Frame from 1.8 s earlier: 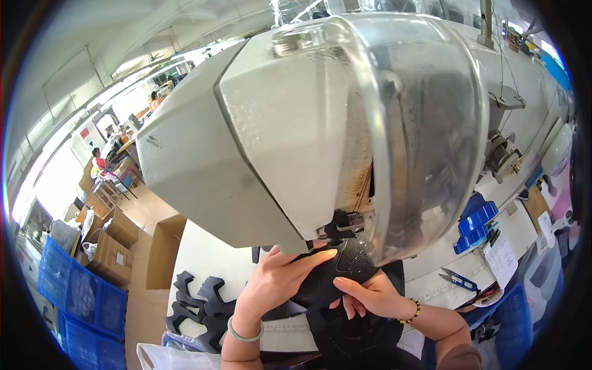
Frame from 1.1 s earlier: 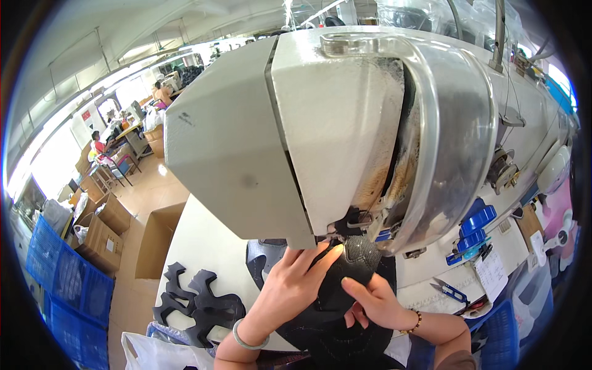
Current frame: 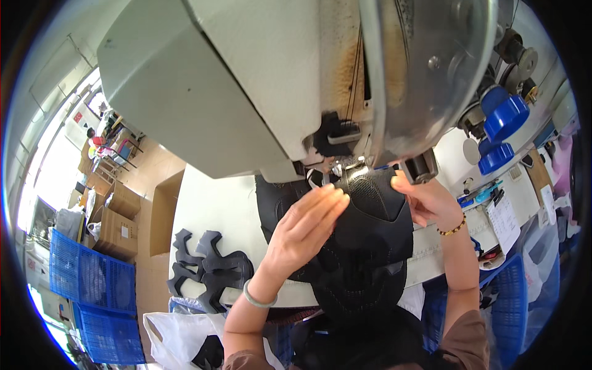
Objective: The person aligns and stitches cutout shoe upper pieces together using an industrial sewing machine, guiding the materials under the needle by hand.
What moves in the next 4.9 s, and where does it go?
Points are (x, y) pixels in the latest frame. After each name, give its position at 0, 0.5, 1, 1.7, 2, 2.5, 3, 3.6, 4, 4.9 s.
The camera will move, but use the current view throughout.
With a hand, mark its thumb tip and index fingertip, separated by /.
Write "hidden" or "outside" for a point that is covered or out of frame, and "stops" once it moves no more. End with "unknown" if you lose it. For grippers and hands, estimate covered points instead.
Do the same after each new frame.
black shoe upper with grey overlay: (347, 215) (344, 226) (347, 210) (352, 210) (355, 213) (343, 204) (336, 189) (330, 185) (330, 175) (344, 174)
left hand: (328, 220)/(344, 199) (334, 239)/(352, 224) (334, 232)/(351, 215) (325, 212)/(334, 193) (331, 209)/(332, 195) (315, 200)/(314, 185) (345, 216)/(351, 201) (348, 202)/(345, 190) (340, 199)/(342, 188) (330, 184)/(326, 179)
right hand: (389, 180)/(400, 197) (396, 199)/(403, 205) (391, 195)/(408, 197) (383, 197)/(380, 182) (380, 205)/(376, 197) (374, 201)/(372, 199) (371, 188)/(369, 182) (391, 176)/(391, 163) (398, 189)/(397, 181) (395, 201)/(375, 184)

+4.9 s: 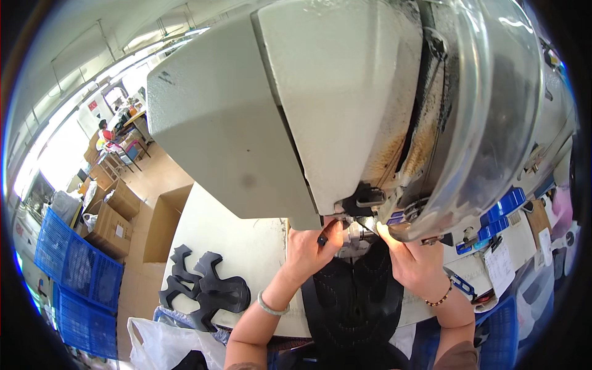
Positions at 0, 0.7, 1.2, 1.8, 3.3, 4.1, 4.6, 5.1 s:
black shoe upper with grey overlay: (361, 229) (373, 234) (198, 152) (220, 223) stops
black shoe upper with dashed markings: (352, 301) (352, 301) (352, 301) (337, 300) (372, 285) (387, 288) (389, 287) (381, 279)
left hand: (338, 228)/(335, 222) (319, 180)/(318, 170) (202, 169)/(205, 177) (306, 285)/(291, 290) (335, 264)/(364, 248) (351, 283)/(367, 277) (344, 272)/(365, 261) (331, 253)/(356, 239)
right hand: (398, 248)/(382, 231) (406, 250)/(404, 249) (356, 290)/(365, 279) (338, 281)/(345, 287) (394, 237)/(386, 229) (394, 254)/(385, 249) (389, 237)/(388, 231) (390, 239)/(386, 223)

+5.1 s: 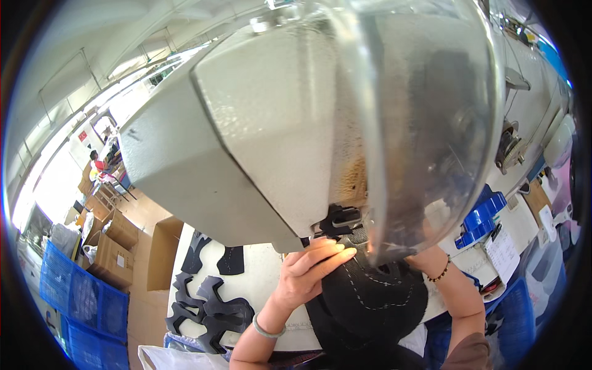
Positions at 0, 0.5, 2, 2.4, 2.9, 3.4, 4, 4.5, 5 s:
black shoe upper with dashed markings: (377, 287) (370, 277) (346, 265) (344, 266) (340, 268) (346, 253) (331, 252) (340, 253) (352, 255)
left hand: (327, 266)/(349, 251) (356, 280)/(353, 251) (317, 251)/(325, 235) (316, 251)/(325, 235) (333, 290)/(327, 265) (328, 274)/(340, 251) (340, 272)/(351, 254) (337, 266)/(346, 251) (348, 263)/(353, 248)
right hand: (385, 245)/(380, 230) (393, 244)/(386, 227) (389, 259)/(385, 256) (367, 287)/(373, 258) (362, 287)/(355, 256) (393, 253)/(367, 238) (394, 249)/(380, 241) (387, 255)/(379, 242) (389, 267)/(381, 256)

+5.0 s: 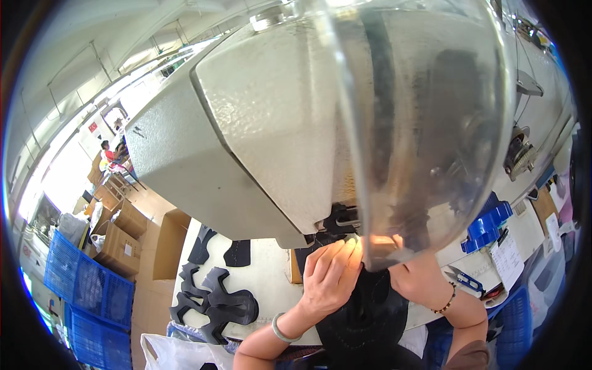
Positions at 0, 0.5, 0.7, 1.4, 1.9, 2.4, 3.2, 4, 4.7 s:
black shoe upper with dashed markings: (356, 252) (372, 255) (368, 262) (359, 277) (360, 280) (358, 283) (364, 274) (362, 269) (385, 261)
left hand: (351, 259)/(358, 245) (347, 253)/(356, 246) (341, 255)/(349, 247) (328, 264)/(345, 252) (326, 262)/(351, 246) (326, 261)/(348, 248) (330, 261)/(353, 245) (319, 258)/(342, 238) (343, 270)/(339, 273)
right hand: (392, 266)/(386, 254) (389, 251)/(388, 230) (379, 256)/(378, 232) (365, 271)/(358, 269) (369, 276)/(363, 270) (368, 267)/(361, 268) (369, 268)/(378, 273) (423, 193)/(437, 173) (451, 211)/(453, 196)

